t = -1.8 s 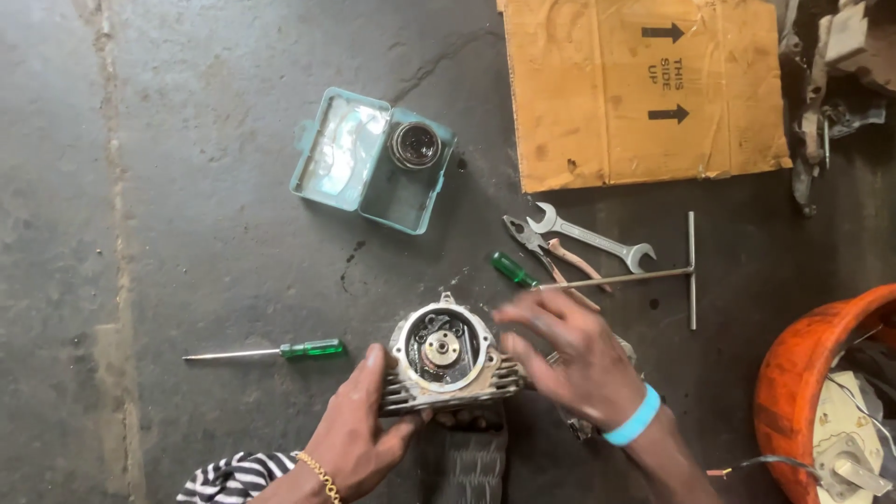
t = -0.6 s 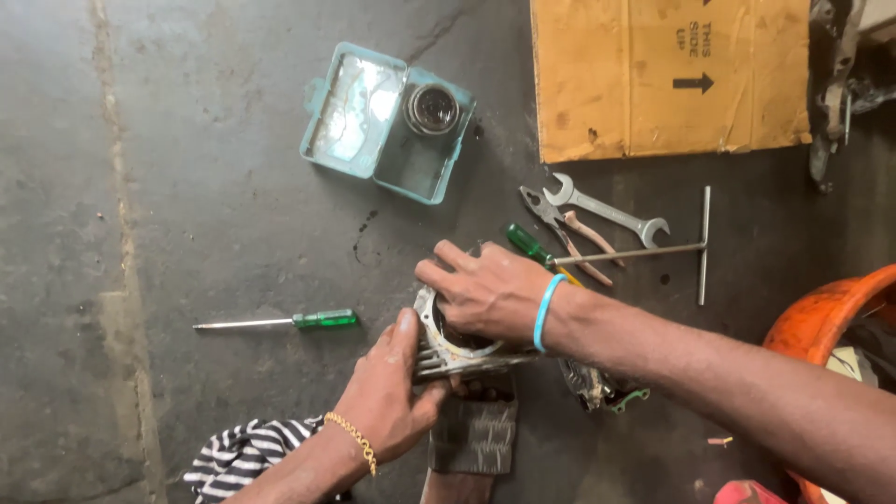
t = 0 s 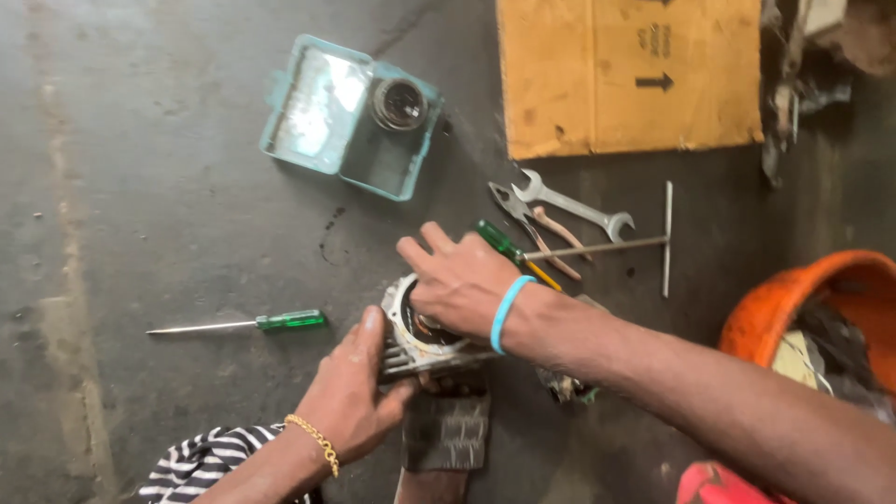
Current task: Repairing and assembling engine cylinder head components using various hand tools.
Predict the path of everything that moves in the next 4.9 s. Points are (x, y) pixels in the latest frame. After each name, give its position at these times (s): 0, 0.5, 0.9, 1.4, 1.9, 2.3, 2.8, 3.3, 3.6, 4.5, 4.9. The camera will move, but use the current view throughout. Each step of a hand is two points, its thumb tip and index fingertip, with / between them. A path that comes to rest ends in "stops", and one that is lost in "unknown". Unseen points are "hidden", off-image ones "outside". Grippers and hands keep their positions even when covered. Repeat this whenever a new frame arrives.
finned metal cylinder head: (427, 328) (433, 318) (430, 319) (428, 312) (416, 308) (416, 319) (425, 321) (435, 323) (428, 309) (446, 294) (443, 296)
small dark metal retainer piece: hidden hidden hidden hidden hidden hidden hidden hidden hidden (555, 450) (544, 465)
left hand: (408, 383)/(377, 305) (408, 377)/(379, 317) (407, 378)/(374, 312) (402, 371)/(373, 316) (397, 366)/(367, 315) (391, 377)/(369, 320) (392, 389)/(377, 331) (404, 394)/(391, 327) (409, 362)/(382, 321) (419, 352)/(397, 304) (399, 360)/(389, 287)
right hand: (439, 303)/(447, 294) (441, 288)/(448, 281) (432, 293)/(444, 284) (450, 285)/(445, 275) (456, 308)/(438, 288) (482, 322)/(442, 302) (496, 340)/(443, 314) (500, 352)/(450, 343) (516, 320)/(503, 302) (553, 459)/(561, 448) (536, 466)/(555, 456)

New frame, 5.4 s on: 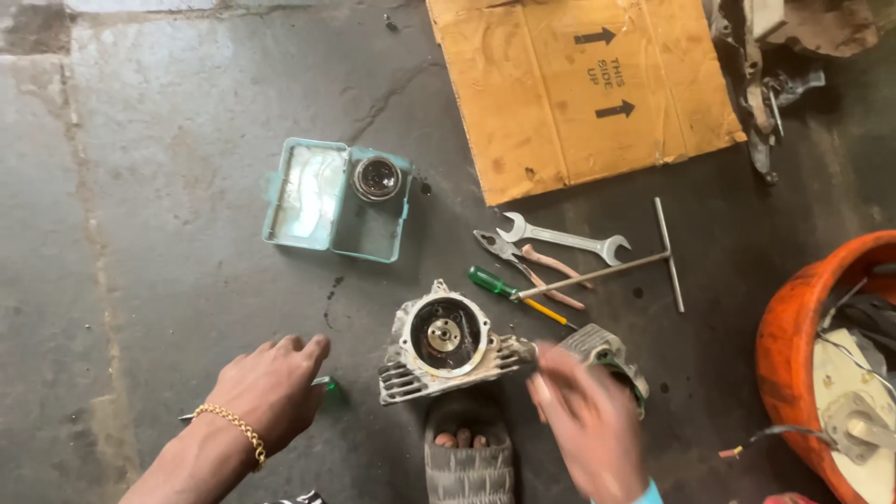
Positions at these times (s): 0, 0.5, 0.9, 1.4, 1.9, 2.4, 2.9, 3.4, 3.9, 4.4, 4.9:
finned metal cylinder head: (445, 346) (445, 346) (445, 346) (445, 346) (445, 346) (445, 346) (445, 346) (445, 346) (430, 345) (417, 345) (449, 324)
green screwdriver with silver shaft: (322, 384) (322, 384) (322, 384) (322, 384) (236, 414) (506, 319) (441, 299) (429, 288) (411, 282) (324, 292) (462, 253)
black and white striped rag: (297, 498) outside (357, 476) (278, 486) (270, 494) (308, 471) (376, 447) (396, 461) stops
small dark metal retainer piece: outside outside (391, 494) hidden hidden hidden hidden hidden hidden hidden hidden
left hand: (317, 387)/(321, 353) (269, 495)/(257, 481) (370, 492)/(350, 449) (264, 487)/(237, 486) outside/(285, 463) (281, 484)/(307, 428) (353, 486)/(355, 406) (404, 435)/(370, 327) (455, 383)/(407, 292) (449, 376)/(408, 299) (447, 356)/(416, 290)
right hand: (538, 386)/(539, 356) (421, 355)/(418, 346) outside/(375, 476) outside/(247, 495) (297, 457)/(281, 408) (539, 325)/(545, 286) (462, 300)/(466, 270) (427, 288)/(445, 263) (445, 302)/(403, 273) (383, 315)/(314, 265) (463, 249)/(471, 233)

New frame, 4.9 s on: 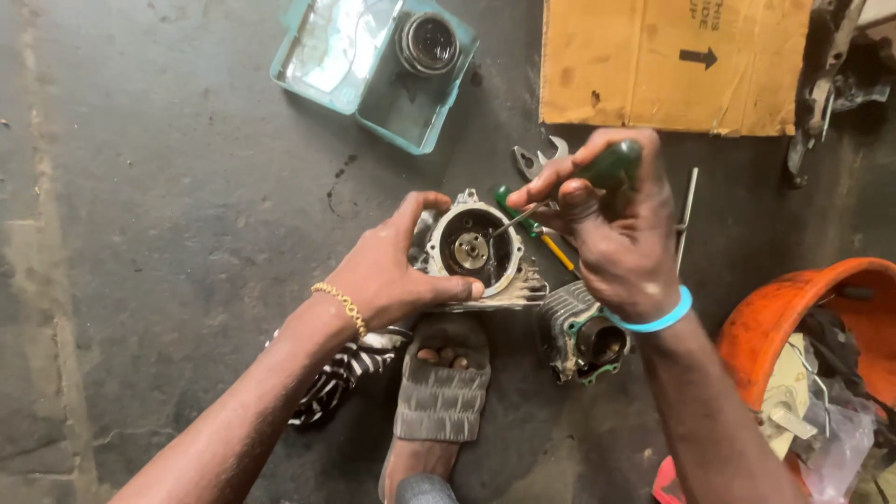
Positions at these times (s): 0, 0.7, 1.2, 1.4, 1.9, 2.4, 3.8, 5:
finned metal cylinder head: (475, 258) (477, 259) (474, 260) (474, 263) (494, 264) (492, 255) stops
green screwdriver with silver shaft: (567, 186) (560, 205) (499, 187) (689, 203) (543, 399) stops
pink-handled pliers: (531, 165) (531, 165) (531, 165) (531, 165) (531, 165) (577, 179) (467, 199) (552, 201)
left hand: (473, 294)/(443, 207) (464, 291)/(437, 204) (462, 292)/(432, 206) (463, 294)/(433, 207) (481, 290)/(453, 201) (477, 282)/(451, 198) (488, 284)/(455, 196) (488, 272)/(440, 186)
right hand: (563, 181)/(574, 164) (547, 205)/(569, 193) (517, 197)/(486, 173) (647, 232)/(660, 196) (605, 289)/(608, 280) (590, 248)/(600, 185) (592, 244)/(592, 177) (718, 240)/(696, 184)

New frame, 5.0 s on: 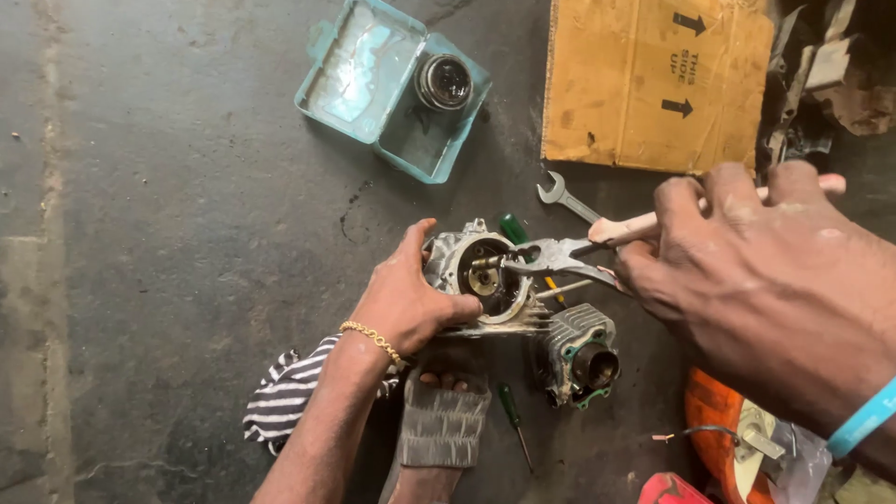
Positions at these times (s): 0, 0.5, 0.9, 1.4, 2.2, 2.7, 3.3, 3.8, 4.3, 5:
pink-handled pliers: (582, 256) (631, 233) (619, 235) (607, 237) (589, 234) (529, 254) (526, 242) (533, 270) (530, 249) (481, 255)
short steel rocker shaft: (489, 262) (508, 217) (506, 224) (492, 229) (473, 227) (415, 255) (419, 241) (428, 251) (423, 230) hidden
small metal rocker arm: hidden hidden hidden (416, 257) (399, 263) (384, 249) (393, 240) (405, 240) (405, 224) (470, 216)
left hand: (474, 306)/(426, 219) (484, 301)/(431, 220) (417, 272)/(420, 222) (410, 263)/(408, 226) (374, 264)/(373, 240) (377, 275)/(380, 255) (391, 266)/(393, 253) (403, 273)/(403, 248) (400, 248)/(406, 235) (444, 238)/(457, 238)
right hand: (685, 284)/(664, 233) (757, 312)/(687, 232) (730, 286)/(661, 233) (712, 291)/(658, 249) (692, 281)/(642, 246) (627, 306)/(585, 241) (626, 306)/(591, 244) (636, 325)/(609, 275) (624, 325)/(576, 262) (542, 332)/(526, 279)

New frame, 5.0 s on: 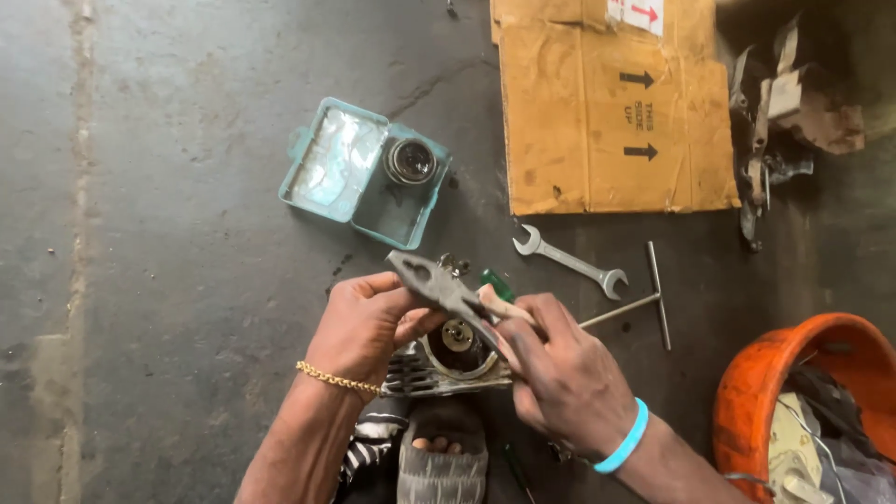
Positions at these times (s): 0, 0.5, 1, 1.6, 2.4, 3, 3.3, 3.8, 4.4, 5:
pink-handled pliers: (462, 298) (490, 291) (537, 286) (542, 319) (495, 310) (491, 308) (489, 311) (488, 311) (488, 314) (509, 316)
small metal rocker arm: (448, 265) (434, 275) (419, 239) (402, 201) stops
left hand: (427, 287)/(440, 285) (428, 285)/(430, 270) (393, 203)/(386, 187) (395, 281)/(388, 285) (436, 320)/(397, 289) (436, 319)/(401, 289) (434, 321)/(403, 290) (435, 322)/(399, 289) (432, 322)/(424, 295) (437, 310)/(403, 279)
right hand: (530, 364)/(504, 316) (527, 354)/(517, 320) (566, 361)/(555, 316) (619, 348)/(589, 299) (567, 359)/(532, 293) (552, 311)/(558, 248) (554, 308)/(558, 241) (560, 305)/(544, 238) (557, 310)/(529, 248) (592, 334)/(545, 286)

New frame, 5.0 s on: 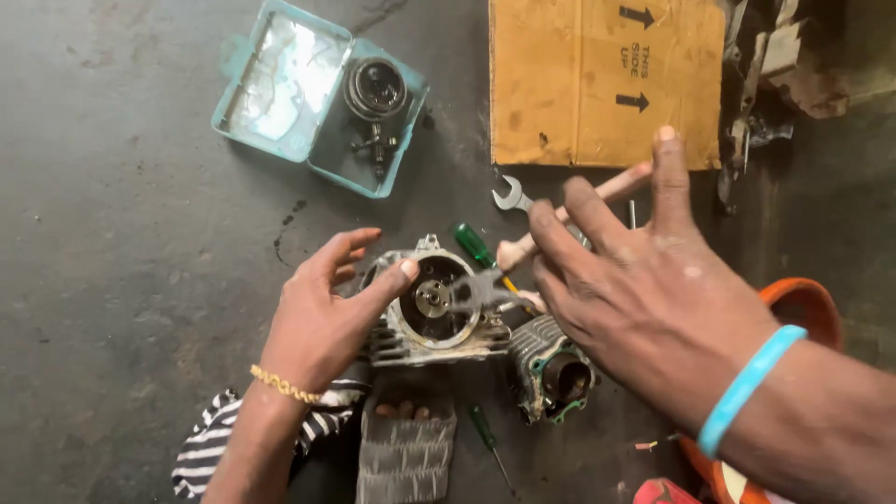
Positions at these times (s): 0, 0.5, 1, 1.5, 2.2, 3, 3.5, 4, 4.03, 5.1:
green screwdriver with silver shaft: (490, 444) (490, 444) (490, 444) (490, 444) (490, 444) (510, 359) (536, 249) (501, 251) (502, 248) (515, 241)
pink-handled pliers: (496, 284) (478, 273) (467, 270) (472, 269) (569, 179) (560, 439) (488, 473) (453, 465) (455, 462) (554, 459)
left hand: (414, 276)/(372, 238) (463, 369)/(415, 227) (463, 367)/(420, 228) (464, 362)/(425, 229) (455, 371)/(430, 240) (434, 458)/(440, 450) (527, 272)/(537, 214) (496, 255)/(501, 230) (496, 253)/(503, 229) (517, 244)/(518, 220)
right hand: (587, 307)/(538, 253) (555, 318)/(522, 244) (523, 280)/(528, 212) (539, 250)/(513, 196) (648, 171)/(633, 143) (558, 471)/(574, 431) (481, 496)/(501, 470) (453, 501)/(475, 461) (454, 498)/(479, 456) (526, 364)/(542, 334)

